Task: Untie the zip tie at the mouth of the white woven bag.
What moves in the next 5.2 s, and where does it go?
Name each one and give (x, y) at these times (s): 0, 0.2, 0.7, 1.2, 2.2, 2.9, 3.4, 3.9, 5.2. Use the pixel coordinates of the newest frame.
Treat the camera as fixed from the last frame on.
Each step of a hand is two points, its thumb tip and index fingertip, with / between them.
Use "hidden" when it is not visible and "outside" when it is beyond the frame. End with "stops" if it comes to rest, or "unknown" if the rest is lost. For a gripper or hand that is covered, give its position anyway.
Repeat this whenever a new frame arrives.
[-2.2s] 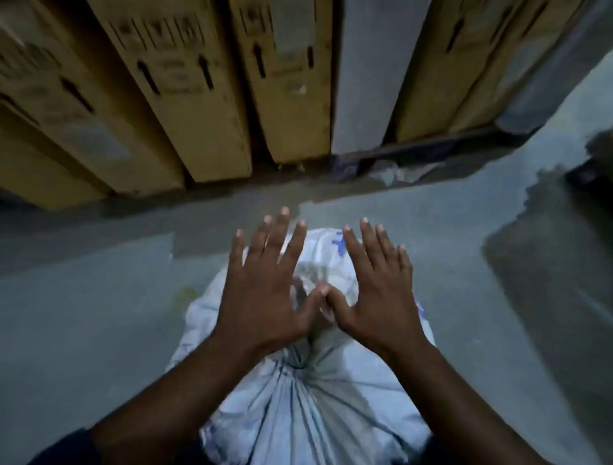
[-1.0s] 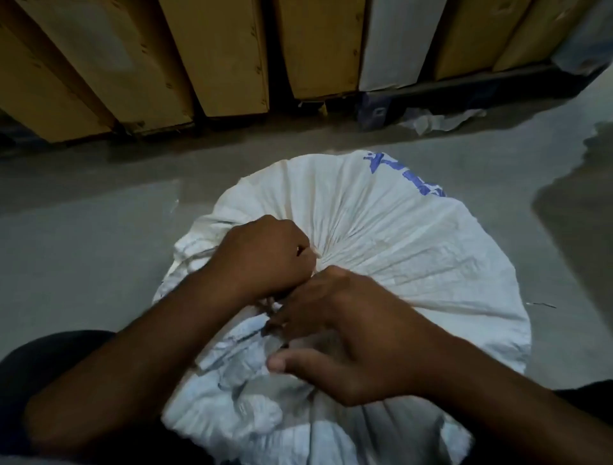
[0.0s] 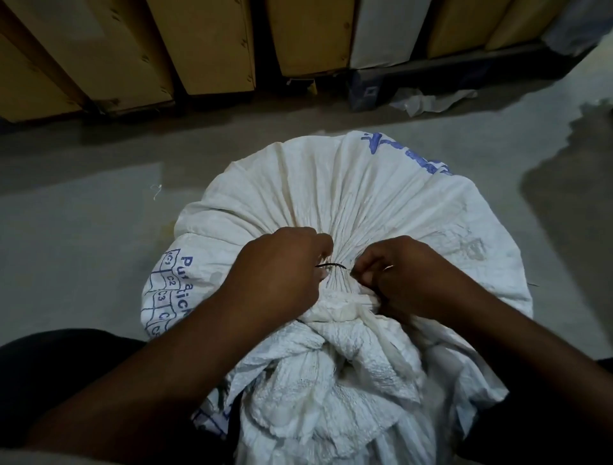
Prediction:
black zip tie: (333, 265) (332, 268) (327, 254) (325, 270) (319, 258) (330, 264) (338, 276) (328, 269) (357, 235)
white woven bag: (335, 297) (334, 299) (335, 298) (336, 298) (339, 310) (340, 304) (335, 300) (332, 306) (356, 357)
left hand: (328, 265)/(330, 252) (318, 267)/(320, 272) (304, 263)/(309, 265) (329, 278)/(281, 291) (328, 278)/(312, 286) (338, 266)/(341, 261) (319, 250)/(320, 260) (296, 278)/(305, 281) (367, 252)/(374, 255)
right hand: (369, 276)/(357, 278) (358, 285)/(340, 285) (355, 269)/(340, 270) (356, 292)/(346, 292) (327, 254)/(329, 255) (340, 216)/(339, 235) (349, 285)/(343, 287) (336, 277)/(335, 283) (356, 304)/(352, 307)

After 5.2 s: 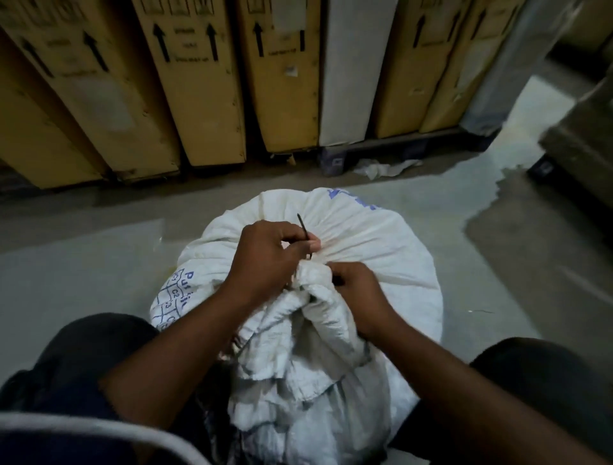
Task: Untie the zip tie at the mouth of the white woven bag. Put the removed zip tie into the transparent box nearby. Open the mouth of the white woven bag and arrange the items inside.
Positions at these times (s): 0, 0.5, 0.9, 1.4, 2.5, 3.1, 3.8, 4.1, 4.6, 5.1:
black zip tie: (307, 238) (330, 204) (397, 185) hidden outside hidden hidden hidden hidden hidden
white woven bag: (311, 321) (334, 323) (334, 323) (334, 323) (334, 323) (334, 323) (334, 323) (334, 323) (296, 334) (307, 298)
left hand: (313, 245)/(316, 246) (339, 199)/(343, 195) (403, 176)/(401, 172) unknown
right hand: (311, 285)/(308, 288) (345, 254)/(336, 252) (416, 262)/(422, 265) unknown

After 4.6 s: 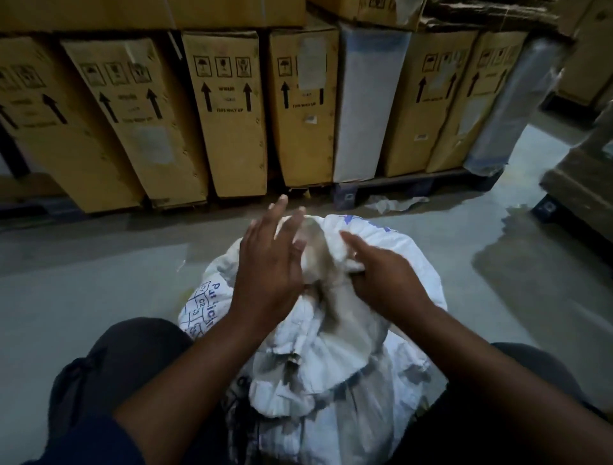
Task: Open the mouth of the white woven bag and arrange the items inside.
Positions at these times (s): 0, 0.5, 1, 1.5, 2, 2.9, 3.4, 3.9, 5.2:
white woven bag: (316, 336) (323, 310) (321, 308) (320, 321) (321, 321) (323, 327) (322, 322) (323, 305) (321, 335)
left hand: (300, 240)/(303, 210) (330, 307)/(313, 240) (314, 262)/(329, 257) (321, 316)/(315, 255) (319, 290)/(313, 289) (316, 324)/(323, 270) (294, 290)/(285, 257) (288, 212)/(255, 190) (254, 389)/(248, 361)
right hand: (353, 270)/(343, 230) (348, 253)/(345, 210) (332, 280)/(318, 276) (323, 322)/(321, 261) (330, 283)/(335, 289) (334, 306)/(322, 258) (356, 304)/(337, 260) (345, 383)/(316, 368) (343, 260)/(369, 219)

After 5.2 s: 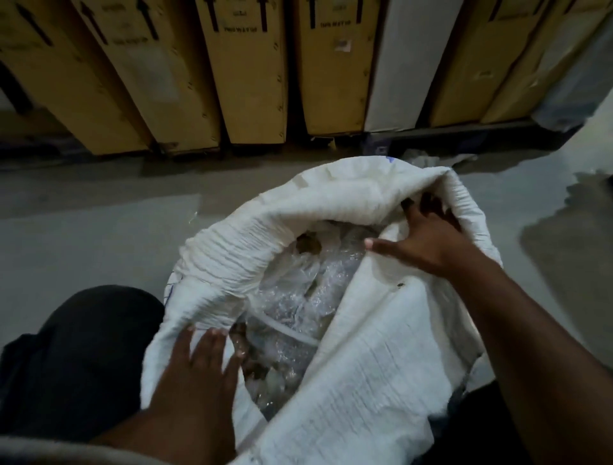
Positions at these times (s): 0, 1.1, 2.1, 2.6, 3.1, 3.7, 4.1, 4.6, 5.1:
white woven bag: (330, 321) (324, 284) (351, 356) (334, 327) (335, 287) (335, 298) (332, 279) stops
left hand: (244, 383)/(242, 346) (280, 189)/(240, 140) (247, 435)/(255, 345) (303, 278)/(293, 204) (286, 188)/(265, 154) (303, 254)/(283, 179) (297, 216)/(275, 188) (299, 231)/(272, 166) (298, 235)/(258, 194)
right hand: (365, 239)/(406, 185) (370, 209)/(398, 153) outside/(400, 355) (368, 303)/(363, 232) (393, 265)/(390, 177) (380, 264)/(385, 191) (365, 248)/(371, 189) (367, 238)/(369, 179) (349, 239)/(364, 190)

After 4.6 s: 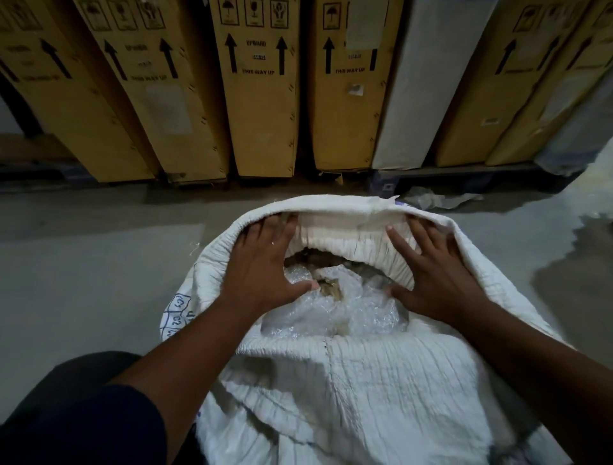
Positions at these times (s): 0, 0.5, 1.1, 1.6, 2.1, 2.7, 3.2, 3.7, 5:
white woven bag: (350, 340) (348, 335) (369, 400) (399, 454) (374, 406) (378, 447) (376, 451) (374, 454) (359, 409)
left hand: (317, 281)/(291, 211) (316, 286)/(271, 236) (249, 460)/(295, 348) outside/(282, 386) (304, 384)/(301, 271) (167, 425)/(231, 317) unknown
right hand: (388, 289)/(391, 227) (368, 289)/(382, 235) outside/(422, 325) outside/(481, 389) (411, 371)/(421, 267) (544, 433)/(547, 274) unknown

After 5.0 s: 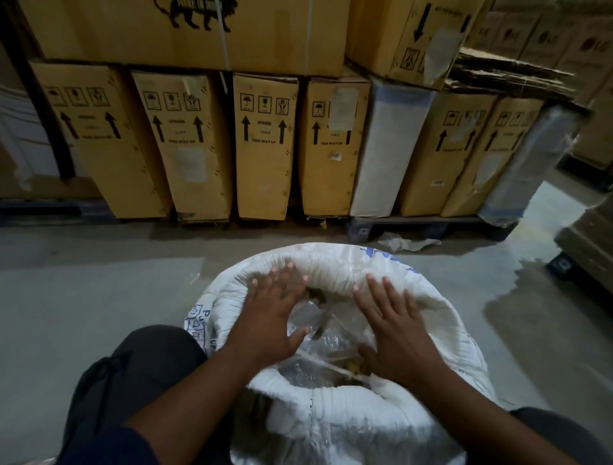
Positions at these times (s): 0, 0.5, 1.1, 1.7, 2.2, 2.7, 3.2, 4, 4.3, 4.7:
white woven bag: (335, 360) (338, 356) (348, 370) (345, 371) (336, 366) (333, 363) (326, 332) (328, 346) (341, 357) (343, 361)
left hand: (309, 329)/(307, 276) (306, 367)/(290, 307) (301, 451)/(289, 369) (346, 421)/(320, 336) (305, 329)/(275, 257) (309, 330)/(307, 275) (286, 285)/(260, 233) (299, 374)/(284, 297) (263, 400)/(248, 323) unknown
right hand: (357, 349)/(358, 289) (352, 345)/(368, 286) outside/(381, 381) (352, 415)/(361, 334) (389, 337)/(398, 271) (343, 342)/(331, 300) (367, 279)/(376, 223) (358, 390)/(363, 304) (380, 431)/(391, 344) (383, 460)/(382, 372)

